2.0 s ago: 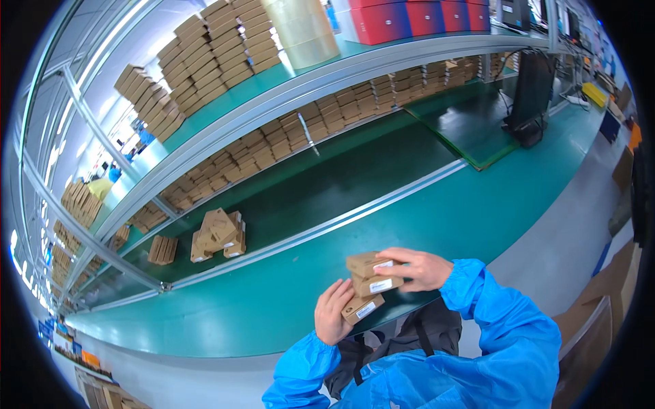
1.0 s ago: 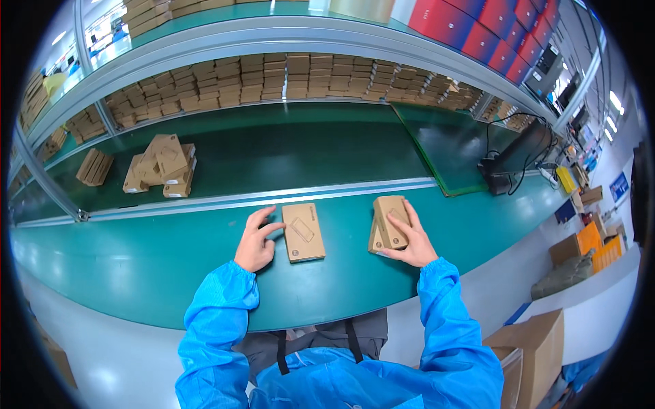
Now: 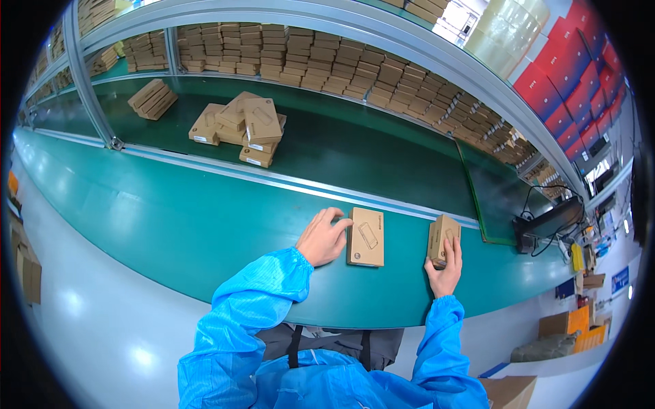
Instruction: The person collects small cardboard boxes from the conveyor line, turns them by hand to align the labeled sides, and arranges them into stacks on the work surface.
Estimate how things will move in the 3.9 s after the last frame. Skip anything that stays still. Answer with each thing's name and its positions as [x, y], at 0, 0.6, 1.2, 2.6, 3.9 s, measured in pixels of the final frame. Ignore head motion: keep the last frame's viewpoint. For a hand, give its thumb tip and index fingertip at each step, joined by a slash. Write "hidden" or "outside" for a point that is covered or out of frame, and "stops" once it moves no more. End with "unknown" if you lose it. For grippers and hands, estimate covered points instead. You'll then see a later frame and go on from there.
small brown cardboard box: [263, 120] [263, 120] [285, 123] [283, 261] [296, 278]
small brown cardboard box: hidden hidden hidden [307, 278] [304, 299]
small brown cardboard box: [257, 155] [257, 155] hidden [302, 306] [311, 319]
left hand: [346, 234]/[354, 223] [249, 148]/[240, 140] [292, 150]/[280, 144] [298, 286]/[277, 253] [301, 311]/[267, 266]
right hand: [433, 259]/[451, 239] [358, 166]/[357, 159] [296, 138]/[307, 141] [307, 260]/[303, 249] [328, 339]/[321, 256]

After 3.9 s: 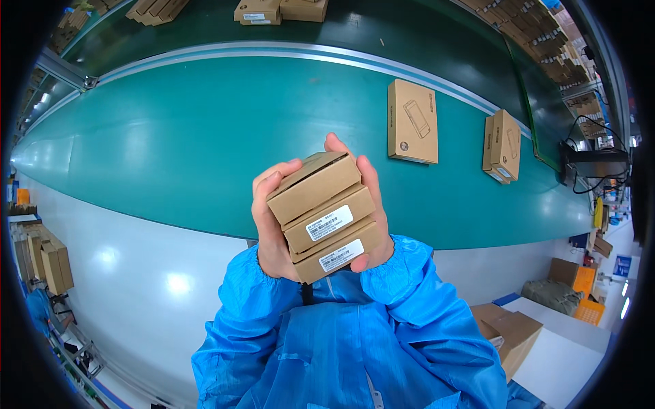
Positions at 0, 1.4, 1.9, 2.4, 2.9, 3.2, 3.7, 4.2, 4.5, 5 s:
small brown cardboard box: [313, 185] [313, 186] [312, 184] [314, 183] [248, 173] [268, 169] [287, 170] [284, 179] [282, 178] [296, 176]
small brown cardboard box: [327, 218] [328, 220] [327, 219] [332, 219] [310, 205] [353, 198] [383, 206] [541, 132] [513, 133] [514, 134]
small brown cardboard box: [338, 253] [337, 254] [337, 253] [340, 255] [274, 251] [300, 233] [329, 220] [325, 222] [324, 225] [346, 216]
left hand: [324, 233]/[270, 169] [290, 195]/[274, 162] [280, 210]/[254, 168] [298, 213]/[247, 172] [255, 217]/[217, 181] [314, 221]/[245, 176] [333, 230]/[245, 173] [323, 235]/[252, 177] [322, 234]/[255, 176] [324, 224]/[272, 170]

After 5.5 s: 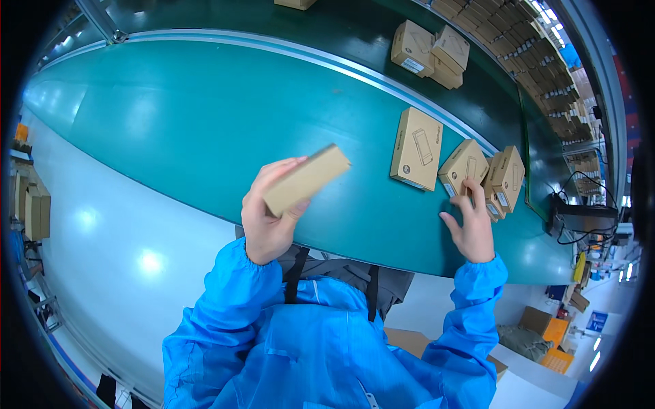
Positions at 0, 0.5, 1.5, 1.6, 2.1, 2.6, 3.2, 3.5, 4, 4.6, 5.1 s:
small brown cardboard box: [306, 180] [387, 236] [391, 262] [405, 264] [410, 269] [417, 264] [426, 256] [479, 168] stops
small brown cardboard box: [463, 170] [477, 185] stops
left hand: [310, 197]/[293, 164] [368, 253]/[392, 238] [386, 277]/[394, 262] [391, 286]/[388, 270] [387, 284]/[385, 271] [388, 278]/[389, 267] [399, 298]/[420, 303] [445, 208]/[472, 157] [454, 201]/[474, 169] [455, 200]/[477, 167] [461, 203]/[471, 168]
right hand: [454, 213]/[461, 202] [483, 242]/[419, 192] [430, 273]/[403, 224] [443, 283]/[401, 232] [448, 289]/[401, 238] [451, 286]/[406, 236] [436, 276]/[425, 241] [474, 182]/[483, 168] [486, 188]/[512, 179] [484, 200]/[517, 187] [504, 137]/[522, 101]

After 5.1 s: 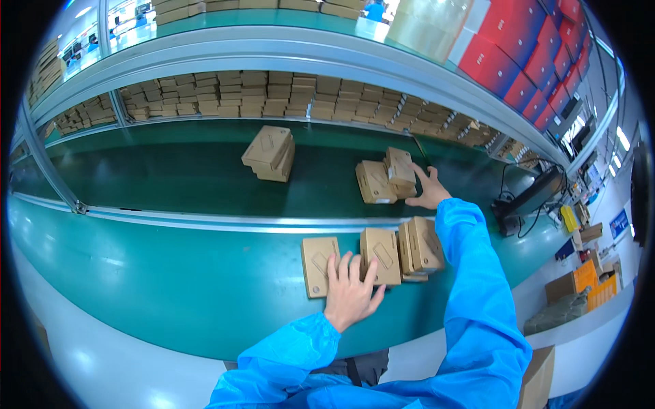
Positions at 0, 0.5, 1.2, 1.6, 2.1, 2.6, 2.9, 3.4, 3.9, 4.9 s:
small brown cardboard box: [400, 166] [400, 158] [444, 162] [423, 215] [333, 331] [327, 326] [324, 327] [322, 327] [321, 329] [318, 330]
small brown cardboard box: hidden hidden [437, 169] [425, 252] [331, 346] [327, 347] [327, 349] [326, 350] [325, 352] [323, 356]
small brown cardboard box: [405, 190] [404, 183] [432, 178] [420, 278] [336, 363] [332, 365] [332, 366] [331, 367] [331, 370] [328, 377]
left hand: [384, 287]/[378, 258] [387, 288]/[381, 266] [384, 284]/[379, 264] [407, 330]/[377, 248] [342, 357]/[299, 314] [328, 355]/[296, 313] [334, 362]/[290, 310] [326, 350]/[285, 311] [313, 341]/[287, 310] [327, 360]/[286, 311]
right hand: [413, 203]/[416, 162] [405, 200]/[402, 162] [440, 181]/[451, 161] [452, 245]/[425, 236] [377, 345]/[337, 292] [368, 339]/[334, 294] [368, 340]/[330, 297] [368, 339]/[325, 300] unknown

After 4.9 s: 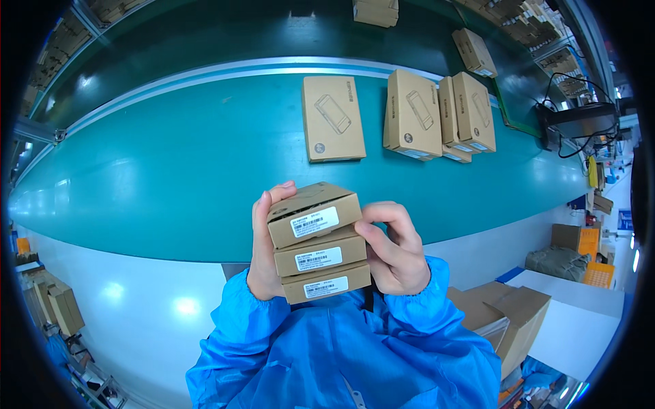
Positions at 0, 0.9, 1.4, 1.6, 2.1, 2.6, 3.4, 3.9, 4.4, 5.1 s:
small brown cardboard box: [334, 119] [334, 119] [334, 119] [334, 119] [334, 119] [334, 119] [353, 143] [365, 157] stops
pair of brown cardboard boxes: [452, 133] [452, 133] [452, 133] [452, 133] [452, 133] [452, 133] [452, 133] [457, 152] [451, 135] [454, 147]
small brown cardboard box: [314, 214] [304, 202] [307, 204] [307, 205] [319, 216] [316, 199] [347, 99] [365, 107] stops
small brown cardboard box: [319, 256] [375, 227] [444, 103] [434, 110] [434, 110] [434, 110] [434, 110] [410, 115] [418, 111] [420, 111]
small brown cardboard box: [326, 285] [294, 261] [295, 261] [295, 262] [308, 277] [479, 107] [484, 108] [462, 111] [480, 113] [475, 108]
left hand: [329, 257]/[273, 185] [329, 257]/[280, 193] [326, 253]/[288, 194] [326, 253]/[291, 196] [334, 252]/[302, 207] [307, 201]/[313, 179] [369, 131]/[352, 97] [375, 135]/[371, 102] [421, 160]/[424, 117] [296, 48]/[299, 39]
right hand: [364, 246]/[353, 222] [419, 233]/[433, 195] [474, 141]/[477, 124] [455, 158]/[457, 138] [340, 275]/[329, 245] [487, 146]/[499, 127] [485, 127]/[497, 116] [454, 131]/[468, 90] [470, 128]/[481, 105] [469, 70]/[500, 65]

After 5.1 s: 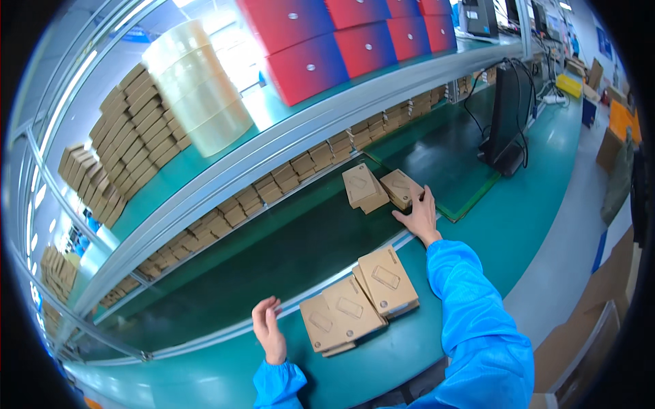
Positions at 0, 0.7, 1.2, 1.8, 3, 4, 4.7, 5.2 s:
pair of brown cardboard boxes: [401, 189] [433, 198] [330, 365] [291, 380] outside [283, 402] outside outside
stack of three cardboard boxes: [363, 187] [363, 187] [363, 187] [391, 172] [354, 364] [276, 366] [287, 375] [293, 378]
left hand: [273, 308]/[274, 299] [281, 325]/[262, 316] [339, 376]/[300, 359] [310, 385]/[279, 379] outside/[294, 383] outside/[241, 404] [236, 397]/[250, 374] [244, 391]/[260, 370]
right hand: [403, 212]/[419, 182] [437, 213]/[445, 193] [363, 358]/[339, 303] [392, 199]/[384, 171] [414, 408]/[380, 374] [287, 385]/[274, 356] [277, 377]/[258, 361] [286, 385]/[272, 357]

